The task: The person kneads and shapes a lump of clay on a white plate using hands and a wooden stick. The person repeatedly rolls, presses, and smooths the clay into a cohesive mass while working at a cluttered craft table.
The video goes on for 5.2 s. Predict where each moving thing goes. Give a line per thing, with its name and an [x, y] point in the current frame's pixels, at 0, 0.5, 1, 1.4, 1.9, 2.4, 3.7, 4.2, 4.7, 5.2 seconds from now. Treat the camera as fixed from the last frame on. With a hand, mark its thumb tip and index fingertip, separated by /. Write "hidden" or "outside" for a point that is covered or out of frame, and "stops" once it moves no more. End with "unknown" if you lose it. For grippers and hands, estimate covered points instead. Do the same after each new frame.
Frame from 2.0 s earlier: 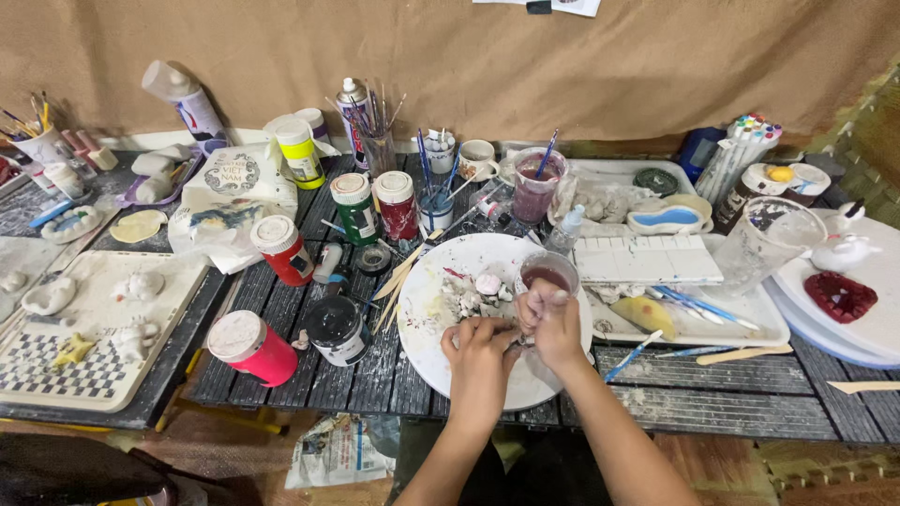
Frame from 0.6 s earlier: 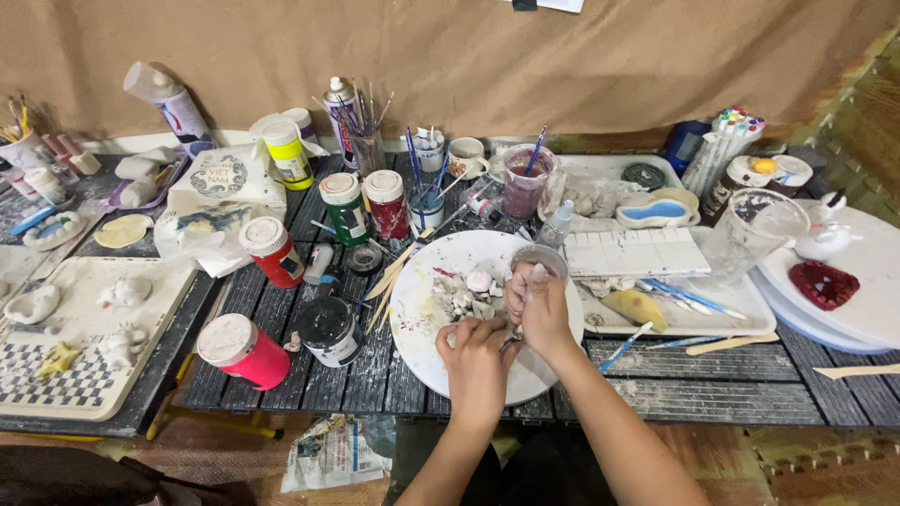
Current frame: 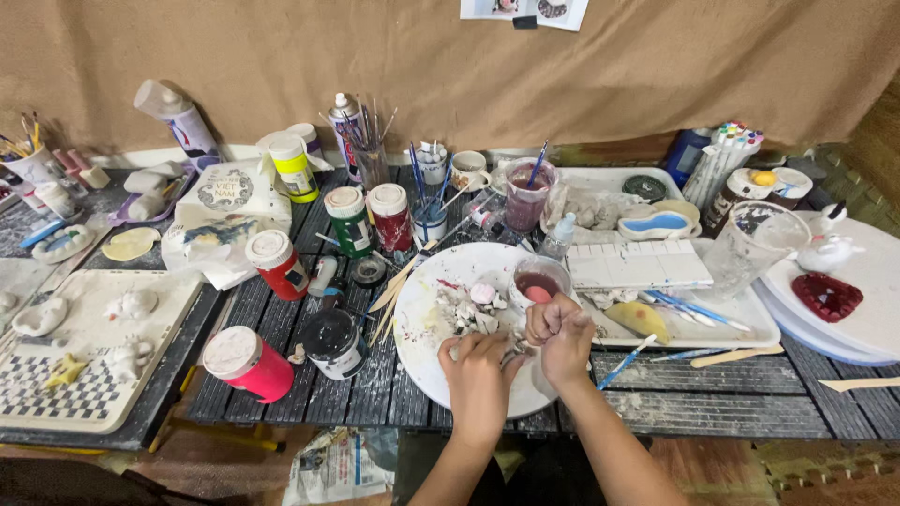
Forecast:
wooden sculpting stick: [526, 336] [557, 349] [563, 355] [571, 363] [564, 375] [588, 356] [566, 383] [558, 383] [528, 373] [527, 387]
crumbly grey clay lump: [487, 323] [486, 323] [483, 323] [487, 324] [482, 320] [488, 326] [475, 335] [475, 335] [476, 338] [486, 336]
left hand: [522, 362]/[511, 344] [518, 363]/[512, 337] [519, 358]/[511, 338] [522, 369]/[514, 341] [518, 376]/[510, 335] [518, 371]/[515, 344] [440, 329]/[436, 312] [423, 314]/[420, 285] [443, 334]/[445, 309] [450, 321]/[454, 299]
right hand: [590, 314]/[557, 328] [614, 346]/[572, 352] [606, 337]/[571, 358] [621, 339]/[589, 369] [587, 352]/[560, 376] [638, 330]/[603, 362] [567, 378]/[559, 372] [568, 372]/[560, 378] [536, 367]/[525, 372] [532, 393]/[529, 385]

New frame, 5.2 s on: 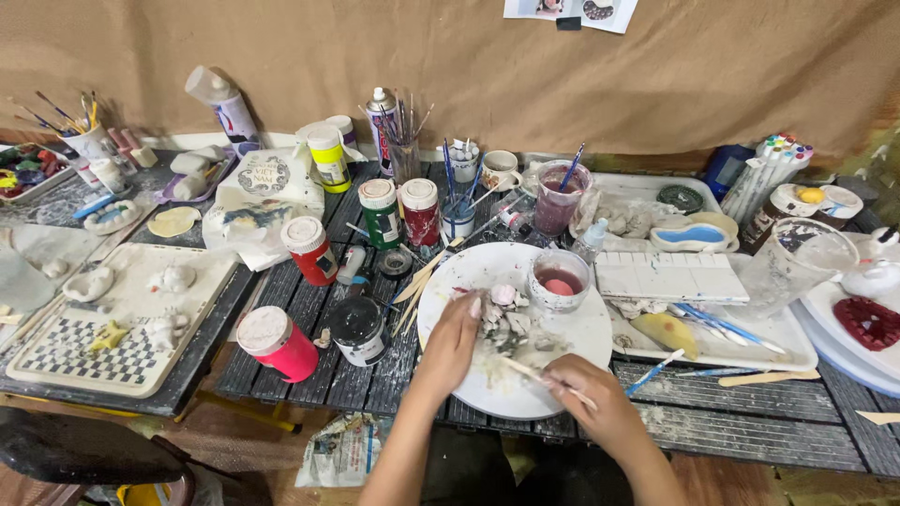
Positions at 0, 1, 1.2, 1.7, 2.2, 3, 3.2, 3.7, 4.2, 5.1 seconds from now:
wooden sculpting stick: [546, 381] [542, 280] [543, 288] [537, 288] [576, 311] [549, 368] [547, 361] [517, 361] [486, 360] hidden
small ceramic bowl of reddish water: [560, 281] [527, 257] [522, 254] [514, 258] stops
left hand: [474, 310]/[479, 289] [495, 327]/[483, 292] [507, 335]/[488, 289] [494, 316]/[490, 290] [488, 324]/[486, 295] [472, 320]/[474, 289] [466, 309]/[451, 275] [431, 306]/[437, 274] [423, 310]/[425, 275] [418, 312]/[438, 284]
right hand: [551, 386]/[548, 379] [535, 263]/[527, 268] [537, 254]/[524, 262] [538, 254]/[527, 267] [605, 278]/[583, 306] [566, 354]/[560, 363] [565, 357]/[554, 357] [518, 367]/[517, 372] [502, 363]/[506, 362] [490, 308]/[494, 307]

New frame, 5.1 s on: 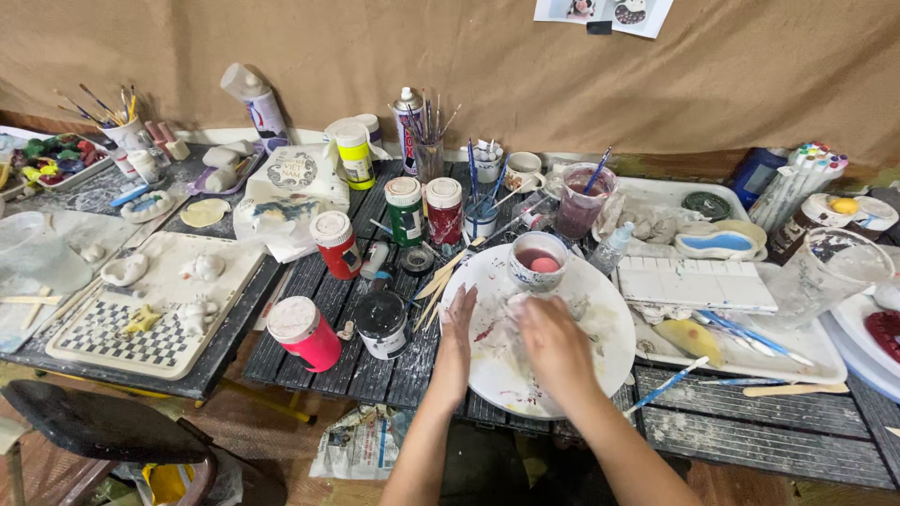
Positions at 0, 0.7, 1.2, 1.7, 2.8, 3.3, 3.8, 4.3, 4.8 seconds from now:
wooden sculpting stick: hidden [585, 381] [582, 347] [562, 309] [562, 314] [553, 311] [555, 311] [590, 310] [593, 336]
left hand: [444, 312]/[462, 285] [498, 323]/[501, 298] [509, 322]/[511, 301] [514, 323]/[516, 305] [508, 323]/[512, 307] [512, 324]/[513, 308] [510, 320]/[515, 305] [530, 350]/[529, 321] [533, 357]/[526, 323]
right hand: [515, 312]/[519, 311] [601, 376]/[594, 382] [560, 329]/[568, 340] [545, 294]/[553, 308] [565, 284]/[562, 289] [545, 268]/[548, 287] [549, 275]/[557, 296] [617, 281]/[602, 298] [625, 311]/[606, 332]

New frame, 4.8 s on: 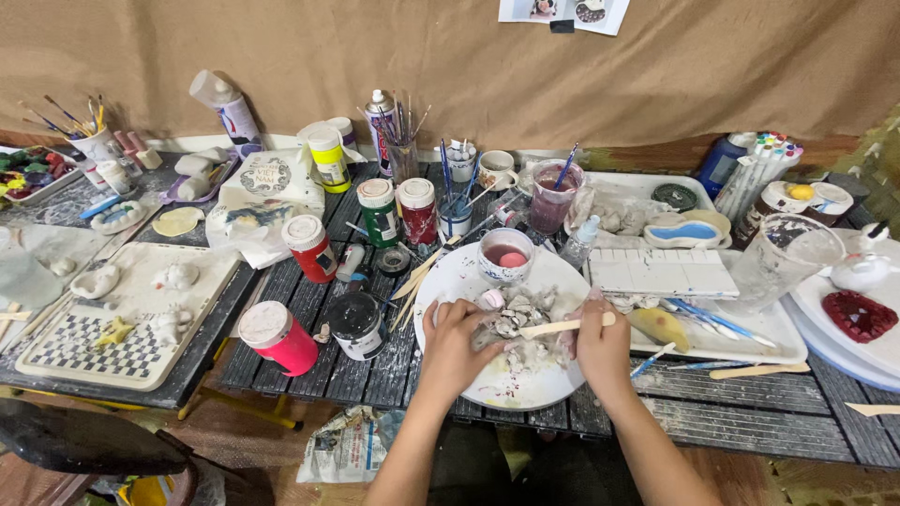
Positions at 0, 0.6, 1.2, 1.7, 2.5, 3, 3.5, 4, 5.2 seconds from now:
wooden sculpting stick: [562, 326] [560, 320] [519, 345] [552, 351] [554, 311] [603, 313] [623, 321] [554, 304] [565, 315]
small pale pink clay ball: [492, 299] [492, 299] [492, 299] [492, 299] [491, 301] [488, 284] [497, 244] stops
left hand: [504, 350]/[496, 317] [473, 322]/[473, 308] [454, 315]/[456, 310] [458, 315]/[462, 309] [478, 319]/[472, 288] [498, 292]/[485, 266] [468, 271]/[470, 252] [468, 308]/[469, 290] [478, 329]/[481, 299]
right hand: [591, 300]/[575, 321] [584, 293]/[568, 315] [536, 327]/[527, 333] [563, 342]/[562, 344] [560, 307]/[563, 299] [632, 296]/[606, 309] [655, 304]/[628, 315] [568, 294]/[567, 286] [596, 291]/[579, 308]

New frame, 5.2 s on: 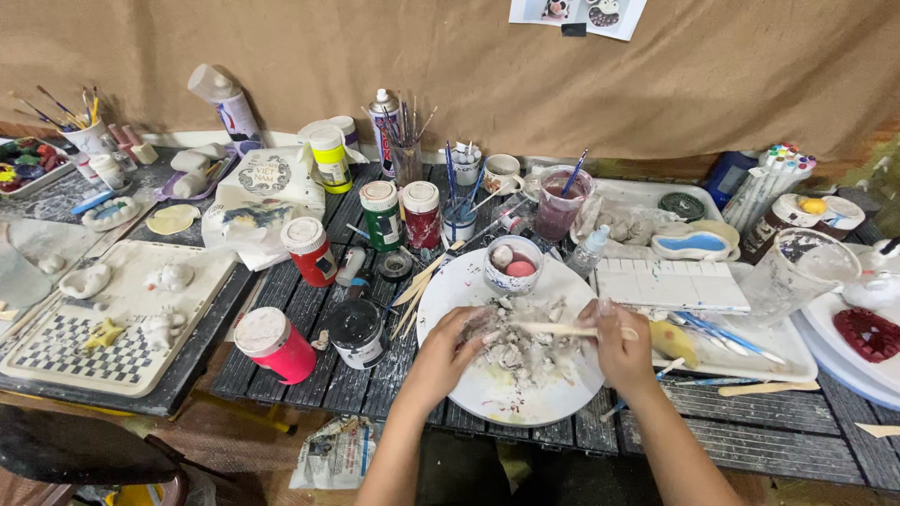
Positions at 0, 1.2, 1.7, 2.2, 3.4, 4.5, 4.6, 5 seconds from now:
crumbly grey clay lump: [523, 344] [533, 353] [536, 349] [531, 362] [536, 347] [521, 350] stops
left hand: [482, 344]/[486, 312] [522, 354]/[526, 334] [516, 347]/[523, 324] [537, 383]/[533, 335] [535, 376]/[530, 327] [532, 387]/[517, 305] [530, 388]/[516, 305] [531, 385]/[519, 313]
right hand: [604, 307]/[585, 323] [587, 297]/[574, 309] [609, 277]/[584, 320] [563, 290]/[561, 331] [621, 278]/[601, 316] [596, 303]/[572, 339] [597, 301]/[572, 339] [608, 300]/[582, 338]

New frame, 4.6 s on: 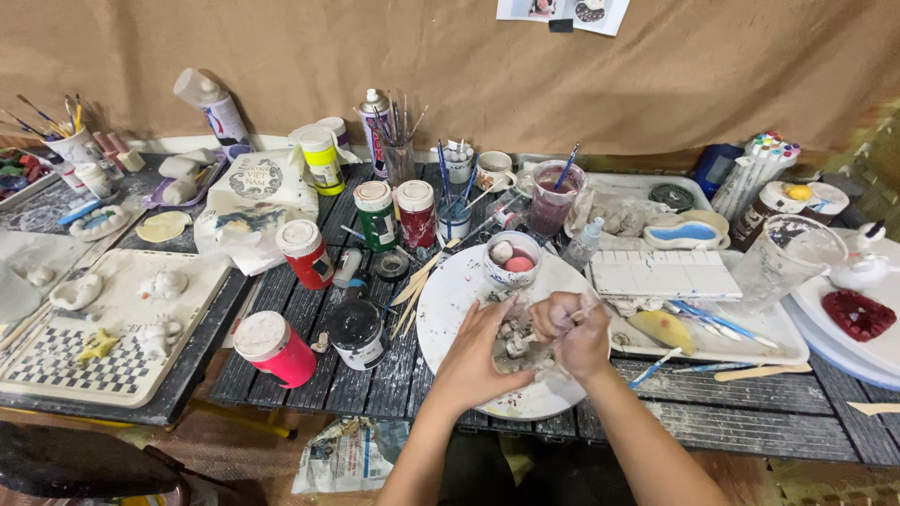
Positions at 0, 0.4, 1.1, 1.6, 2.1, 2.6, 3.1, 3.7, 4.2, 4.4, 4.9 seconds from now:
wooden sculpting stick: [567, 323] [569, 323] [545, 323] [554, 323] [563, 323] [571, 323] [564, 333] hidden hidden hidden [566, 344]
crumbly grey clay lump: [517, 340] [518, 338] [510, 349] [510, 350] [513, 357] [529, 342] [535, 346] [524, 346] [529, 348] [529, 352] [539, 332]
left hand: [530, 377]/[512, 296] [530, 374]/[515, 304] [529, 378]/[511, 298] [526, 381]/[523, 312] [532, 385]/[524, 320] [529, 381]/[512, 308] [518, 351]/[525, 322] [513, 341]/[520, 304] [538, 367]/[534, 320] [536, 368]/[534, 323] [539, 365]/[526, 321]
right hand: [592, 288]/[568, 328] [603, 287]/[578, 326] [549, 313]/[553, 339] [544, 282]/[537, 323] [506, 307]/[507, 326] [614, 280]/[593, 311] [618, 298]/[586, 324] [540, 297]/[533, 319] [548, 282]/[536, 301] [538, 288]/[532, 316] [645, 292]/[608, 318]

